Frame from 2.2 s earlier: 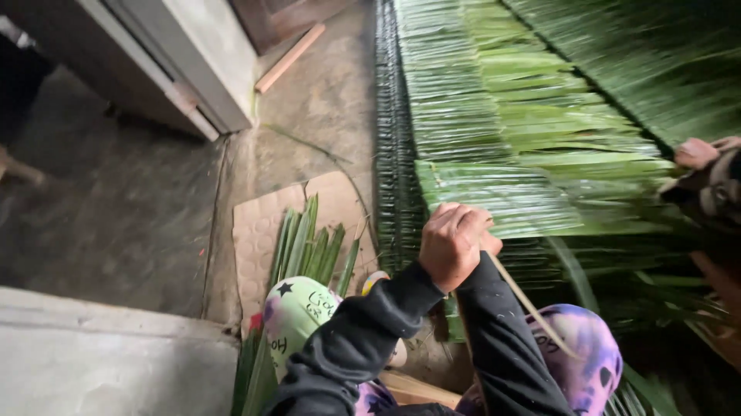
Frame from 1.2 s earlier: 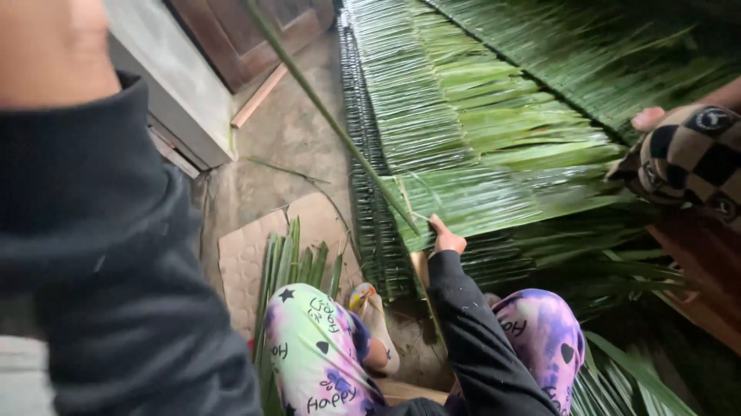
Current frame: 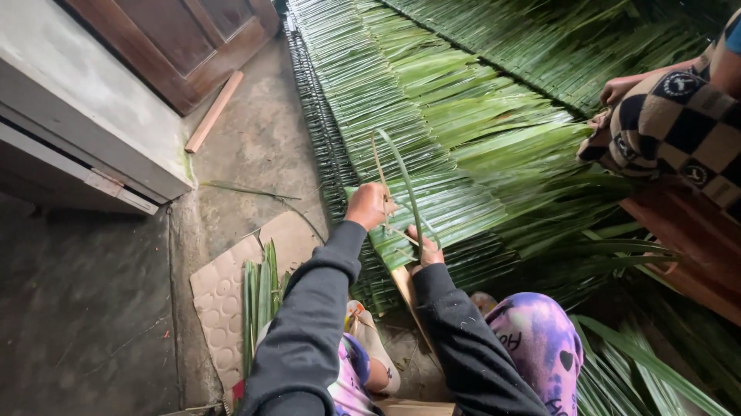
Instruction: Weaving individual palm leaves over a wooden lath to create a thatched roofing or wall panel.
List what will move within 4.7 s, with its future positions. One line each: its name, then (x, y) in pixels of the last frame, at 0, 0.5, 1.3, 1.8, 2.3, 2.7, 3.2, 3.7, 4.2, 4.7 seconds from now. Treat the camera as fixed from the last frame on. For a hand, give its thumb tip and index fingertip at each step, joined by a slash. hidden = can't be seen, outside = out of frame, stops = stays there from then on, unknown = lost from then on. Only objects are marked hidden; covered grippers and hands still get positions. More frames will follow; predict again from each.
palm thatch panel on wooden lath: (426, 216) (424, 216) (411, 213) (412, 216) (410, 214) (411, 216) (411, 210) (414, 210) (409, 215) (424, 211)
long thin stitching strip: (394, 150) (395, 155) (412, 148) (496, 228) (496, 238) (522, 399) (468, 336) (464, 342) (498, 370) (514, 280)
left hand: (395, 206)/(390, 202) (390, 210)/(388, 209) (391, 249)/(391, 242) (463, 350)/(462, 353) (401, 265)/(402, 260) (483, 355)/(478, 353) (472, 315)/(463, 330) (485, 330)/(459, 351) (445, 365)/(439, 317) (233, 348)/(231, 346)
right hand: (406, 222)/(408, 229) (409, 222)/(406, 228) (405, 261)/(401, 228) (408, 233)/(410, 233) (409, 235)/(408, 232) (408, 230)/(410, 234) (409, 225)/(411, 228) (412, 225)/(413, 228) (423, 221)/(419, 227) (431, 217)/(426, 217)

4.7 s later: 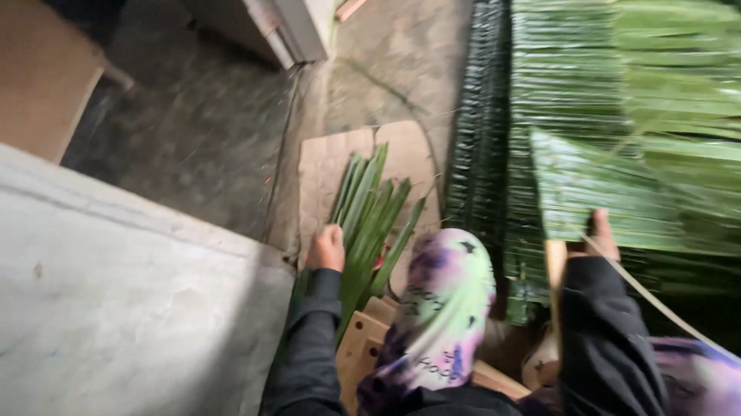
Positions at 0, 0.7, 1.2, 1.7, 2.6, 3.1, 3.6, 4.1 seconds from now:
palm thatch panel on wooden lath: (596, 196) (600, 191) (604, 196) (604, 199) (596, 187) (623, 194) (637, 160) (639, 156)
long thin stitching strip: (671, 318) (655, 271) (662, 280) (666, 282) (678, 270) (696, 268) outside hidden
pair of long green palm leaves: hidden (344, 266) (350, 253) (352, 264) (365, 194) (474, 157) (649, 272) (574, 268)
left hand: (341, 233)/(339, 231) (351, 294)/(338, 280) (353, 275)/(342, 265) (351, 277)/(338, 268) (345, 210)/(358, 187) (396, 189)/(406, 166) (448, 224)/(467, 214) (467, 236)/(507, 232)
right hand: (605, 207)/(591, 204) (614, 210)/(601, 209) (617, 213)/(603, 213) (617, 215)/(604, 214) (601, 228)/(561, 241) (597, 263)/(583, 264) (585, 222)/(579, 226) (562, 205)/(549, 220)

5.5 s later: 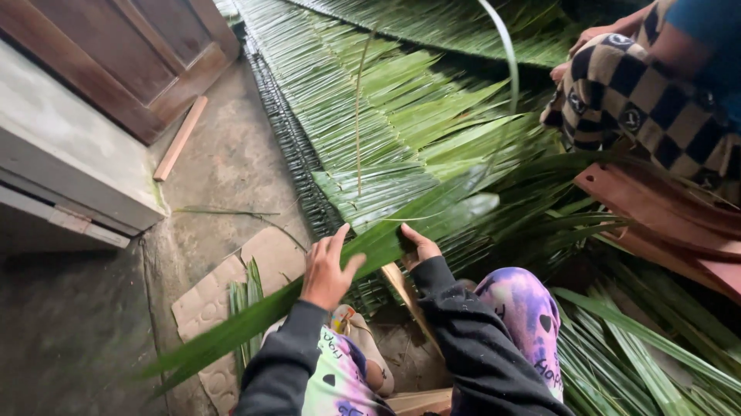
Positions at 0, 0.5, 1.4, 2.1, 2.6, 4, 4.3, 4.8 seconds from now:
palm thatch panel on wooden lath: (380, 196) (369, 200) (371, 200) (372, 202) (373, 214) stops
long thin stitching strip: (509, 58) (434, 66) (514, 69) (490, 63) (486, 73) (438, 90) (445, 87) (428, 93)
pair of long green palm leaves: (353, 260) (343, 251) (338, 265) (334, 266) (319, 294) stops
left hand: (364, 258)/(350, 228) (351, 249)/(344, 230) (349, 254)/(347, 236) (344, 259)/(341, 242) (349, 268)/(347, 257) stops
right hand: (401, 222)/(402, 229) (394, 232)/(402, 237) (394, 237)/(399, 237) (398, 233)/(403, 236) (400, 249)/(405, 256) (381, 248)/(390, 256) (381, 246)/(390, 257) (379, 252)/(390, 258)

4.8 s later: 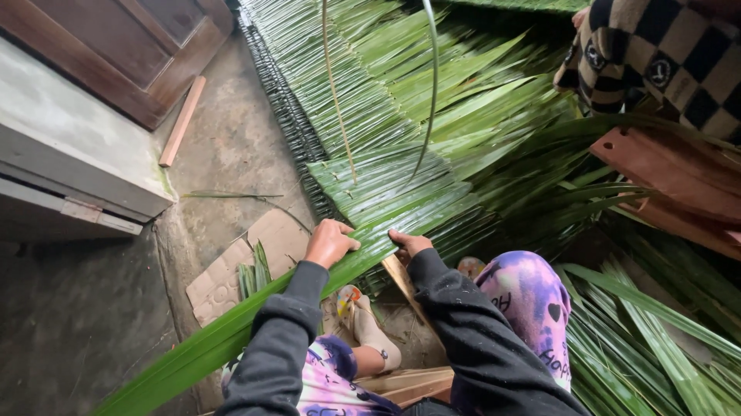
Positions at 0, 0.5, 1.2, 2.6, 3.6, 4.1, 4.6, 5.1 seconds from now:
long thin stitching strip: (435, 52) (444, 54) (435, 53) (456, 46) (442, 30) (423, 37) (460, 42) (470, 38)
pair of long green palm leaves: (324, 275) (327, 276) (327, 276) (414, 223) (424, 209) (420, 214) stops
left hand: (355, 247)/(354, 236) (355, 249)/(353, 237) (353, 249)/(352, 236) (378, 227)/(366, 229) (382, 221)/(369, 222) stops
right hand: (386, 231)/(400, 236) (385, 232)/(394, 237) (380, 229)/(396, 235) (391, 228)/(407, 237) (417, 192)/(421, 201) (413, 195)/(420, 209) (418, 183)/(422, 196) (415, 190)/(425, 204)

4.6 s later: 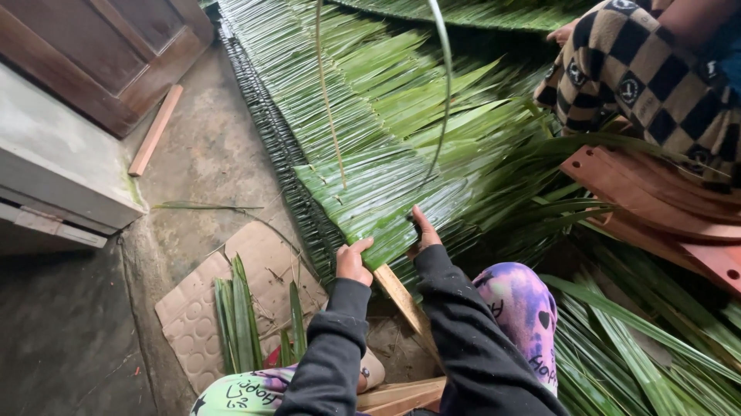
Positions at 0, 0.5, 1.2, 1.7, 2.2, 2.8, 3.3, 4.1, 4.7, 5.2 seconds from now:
palm thatch panel on wooden lath: (379, 202) (376, 201) (368, 189) (361, 198) (364, 200) (365, 202) stops
long thin stitching strip: (448, 64) (456, 60) (494, 28) (476, 49) (414, 68) (402, 66) (409, 73) (385, 70) (377, 74) (385, 69)
pair of long green palm leaves: (408, 226) (405, 228) (412, 237) (401, 241) (399, 233) stops
left hand: (375, 234)/(360, 235) (372, 234)/(362, 234) (341, 213)/(338, 219) (348, 244)/(354, 258) (345, 242)/(350, 256) (346, 243)/(351, 258) (341, 238)/(341, 254) (354, 233)/(340, 239) stops
right hand: (410, 198)/(412, 210) (405, 204)/(414, 217) (408, 223)/(425, 241) (402, 226)/(416, 244) (403, 215)/(413, 233) (401, 213)/(411, 229) (400, 208)/(410, 226) (395, 203)/(410, 224) (400, 207)/(416, 227) (387, 207)/(390, 225)

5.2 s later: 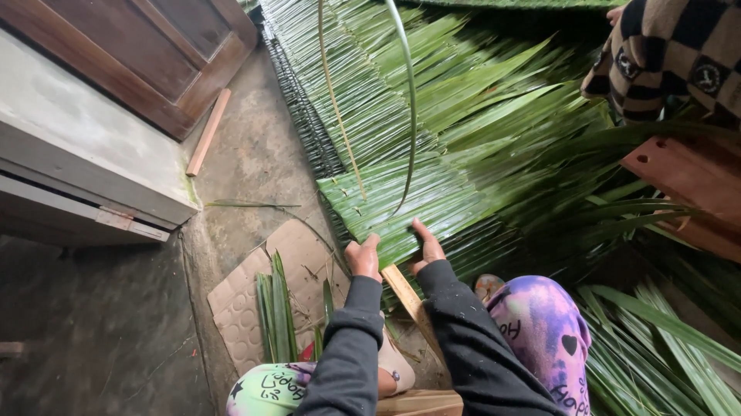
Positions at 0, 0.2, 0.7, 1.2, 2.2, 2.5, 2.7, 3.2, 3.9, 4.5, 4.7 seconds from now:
long thin stitching strip: (409, 64) (407, 62) (410, 64) (391, 67) (456, 54) (230, 82) (408, 34) (669, 235) (632, 157) (693, 259) (684, 184)
left hand: (376, 236)/(367, 239) (376, 236)/(367, 239) (374, 237)/(367, 240) (374, 238)/(365, 241) (364, 188)/(361, 189) (345, 176)/(342, 179) (342, 205)/(338, 204) (378, 232)/(369, 233) (373, 227)/(372, 213) (376, 231)/(379, 222) (382, 227)/(378, 221)
right hand: (410, 209)/(416, 226) (404, 212)/(409, 226) (403, 216)/(416, 230) (387, 221)/(407, 233) (387, 224)/(408, 235) (385, 223)/(406, 234) (386, 223)/(405, 233) (382, 232)/(402, 232) (390, 226)/(407, 233) (385, 228)/(395, 226) (386, 225)/(402, 230)

